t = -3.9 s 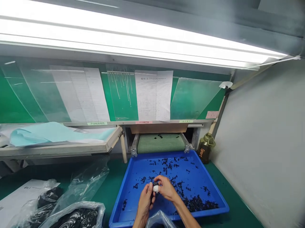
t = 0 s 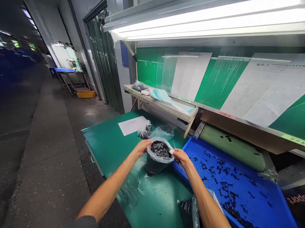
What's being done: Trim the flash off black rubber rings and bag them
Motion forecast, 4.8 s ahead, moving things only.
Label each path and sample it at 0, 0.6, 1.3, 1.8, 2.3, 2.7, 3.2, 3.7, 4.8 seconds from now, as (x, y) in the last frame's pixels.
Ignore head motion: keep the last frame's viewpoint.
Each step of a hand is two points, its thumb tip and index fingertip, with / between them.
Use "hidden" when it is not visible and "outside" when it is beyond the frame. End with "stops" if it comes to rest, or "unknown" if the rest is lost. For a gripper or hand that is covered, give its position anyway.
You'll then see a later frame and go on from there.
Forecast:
slim trimming knife: (174, 145) (183, 136) hidden hidden outside outside outside outside outside
clear bag of large black rings: (159, 157) (161, 157) (166, 148) stops
pile of black rubber scraps: (231, 206) (231, 206) (231, 206) (231, 206) (231, 206) (231, 206) (231, 206) (231, 206) (243, 215)
left hand: (153, 141)/(151, 143) (154, 138)/(153, 137) (159, 134)/(154, 129) (214, 195)/(215, 194) (205, 154)/(204, 152) (214, 159)/(213, 159) (218, 153)/(216, 151) (246, 170)/(243, 169) (242, 202)/(236, 197)
right hand: (171, 152)/(173, 153) (178, 144)/(179, 143) (207, 156)/(201, 147) outside/(252, 223) outside outside outside outside outside

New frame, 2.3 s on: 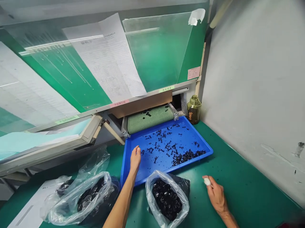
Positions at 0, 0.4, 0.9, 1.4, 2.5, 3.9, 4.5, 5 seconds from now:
slim trimming knife: (208, 178) (228, 181) (228, 180) (226, 181) (224, 178) hidden (183, 160) (180, 148)
left hand: (139, 148)/(140, 146) (152, 141)/(153, 140) (151, 134)/(151, 132) (171, 126)/(171, 125) (178, 150)/(177, 149) (154, 152)/(156, 152) (140, 135)/(142, 133) (146, 122)/(147, 121)
right hand: (208, 181)/(203, 178) (224, 180)/(219, 178) (224, 178)/(220, 177) (223, 180)/(219, 177) (225, 181)/(219, 177) (210, 173)/(204, 169) (187, 165)/(184, 163) (180, 148)/(176, 145)

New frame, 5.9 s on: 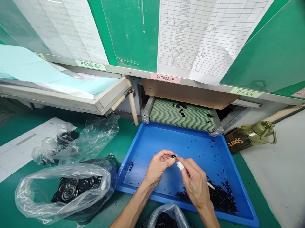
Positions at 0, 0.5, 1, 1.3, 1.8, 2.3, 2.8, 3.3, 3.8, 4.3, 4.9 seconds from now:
slim trimming knife: (194, 174) (197, 175) (195, 180) (194, 175) (181, 156) hidden hidden hidden (188, 171) (184, 173) hidden
small black rubber ring: (183, 116) (183, 116) (183, 116) (183, 116) (183, 116) (183, 116) (184, 118) (167, 156) (168, 154) (167, 155) hidden
small black rubber ring: (182, 113) (182, 113) (182, 113) (182, 113) (182, 113) (182, 113) (182, 113) (182, 113) (182, 113) (182, 113) (184, 119)
left hand: (176, 160)/(174, 155) (174, 162)/(173, 158) (175, 162)/(173, 158) (173, 163)/(172, 159) (172, 161)/(170, 157) (170, 159)/(169, 156) (162, 150)/(162, 149) (166, 153)/(168, 152) (167, 154)/(167, 152) (168, 156)/(167, 153) (163, 150)/(163, 149)
right hand: (183, 166)/(176, 157) (182, 167)/(175, 161) (182, 168)/(175, 161) (182, 168)/(173, 162) (187, 158)/(179, 155) (188, 154)/(181, 150) (185, 122)/(181, 119) (174, 157)/(164, 152) (178, 163)/(170, 155) (177, 161)/(170, 157) (183, 122)/(180, 121)

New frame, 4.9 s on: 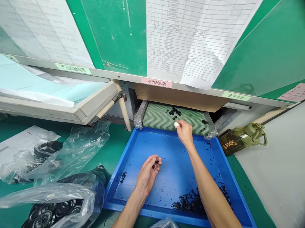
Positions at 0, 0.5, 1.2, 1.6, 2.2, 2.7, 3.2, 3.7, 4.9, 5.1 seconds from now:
slim trimming knife: hidden hidden (184, 179) (184, 180) (182, 186) hidden hidden hidden (184, 179) (185, 180)
small black rubber ring: (178, 124) (160, 165) (159, 163) (160, 163) (162, 164) (157, 163) hidden hidden hidden hidden
small black rubber ring: (174, 118) (174, 118) (174, 118) (174, 118) (174, 118) (174, 118) (174, 120) (162, 160) stops
left hand: (157, 157)/(158, 156) (160, 161)/(163, 159) (159, 161)/(161, 159) (160, 161)/(160, 161) (163, 164)/(161, 161) (158, 161)/(156, 160) (155, 157)/(156, 155) (160, 161)/(162, 159) (162, 163)/(162, 160) (162, 163)/(160, 162)
right hand: (178, 126)/(174, 125) (168, 163)/(160, 159) (173, 172)/(166, 165) (172, 172)/(165, 166) (171, 172)/(165, 169) (182, 146)/(178, 144) (175, 129)/(169, 125) (172, 163)/(160, 155) (174, 171)/(166, 162) (174, 174)/(167, 164)

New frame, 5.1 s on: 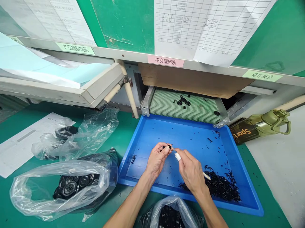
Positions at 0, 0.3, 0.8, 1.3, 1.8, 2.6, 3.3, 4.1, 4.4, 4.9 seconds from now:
slim trimming knife: (193, 165) (191, 165) (179, 145) (236, 124) (187, 169) (198, 156) hidden hidden hidden (205, 189)
large black rubber ring: (216, 113) (216, 113) (216, 113) (219, 110) (174, 151) (160, 169) outside hidden hidden hidden
small black rubber ring: hidden hidden hidden hidden hidden hidden hidden hidden outside (186, 179)
left hand: (170, 148)/(167, 147) (169, 148)/(167, 145) (170, 147)/(167, 144) (168, 147)/(167, 144) (173, 147)/(174, 151) (162, 161)/(161, 171) (58, 224)/outside (79, 217)/(91, 207) outside/(184, 226) (189, 192)/(191, 174)
right hand: (182, 159)/(174, 149) (179, 158)/(172, 149) (182, 153)/(175, 150) (220, 116)/(215, 113) (179, 147)/(174, 146) (182, 145)/(175, 142) (185, 136)/(184, 135) (205, 168)/(202, 164) (204, 171)/(202, 167) (190, 178)/(186, 173)

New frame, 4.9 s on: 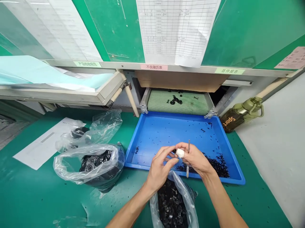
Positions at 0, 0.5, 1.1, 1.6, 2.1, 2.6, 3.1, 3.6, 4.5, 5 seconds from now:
slim trimming knife: (188, 158) (184, 152) (180, 145) (179, 148) (177, 148) (179, 151) (176, 128) (184, 116) hidden hidden
small black rubber ring: (173, 153) (162, 139) (158, 138) (159, 139) (158, 138) (159, 141) (156, 136) hidden hidden hidden
large black rubber ring: (173, 103) (173, 103) (173, 103) (173, 103) (173, 103) (173, 103) (173, 103) (171, 104) (164, 135) (147, 149)
left hand: (175, 159)/(177, 148) (161, 140)/(160, 138) (159, 140)/(157, 137) (160, 142)/(159, 138) (160, 140)/(159, 137) (160, 142)/(161, 140) (158, 136)/(158, 135) (157, 134)/(156, 134) (163, 134)/(161, 142) (147, 152)/(148, 152)
right hand: (176, 151)/(175, 150) (175, 145)/(168, 135) (172, 145)/(163, 140) (169, 146)/(161, 141) (165, 144)/(162, 140) (168, 146)/(163, 147) (179, 130)/(174, 129) (174, 107)/(171, 103) (168, 136)/(163, 137) (184, 108)/(181, 106)

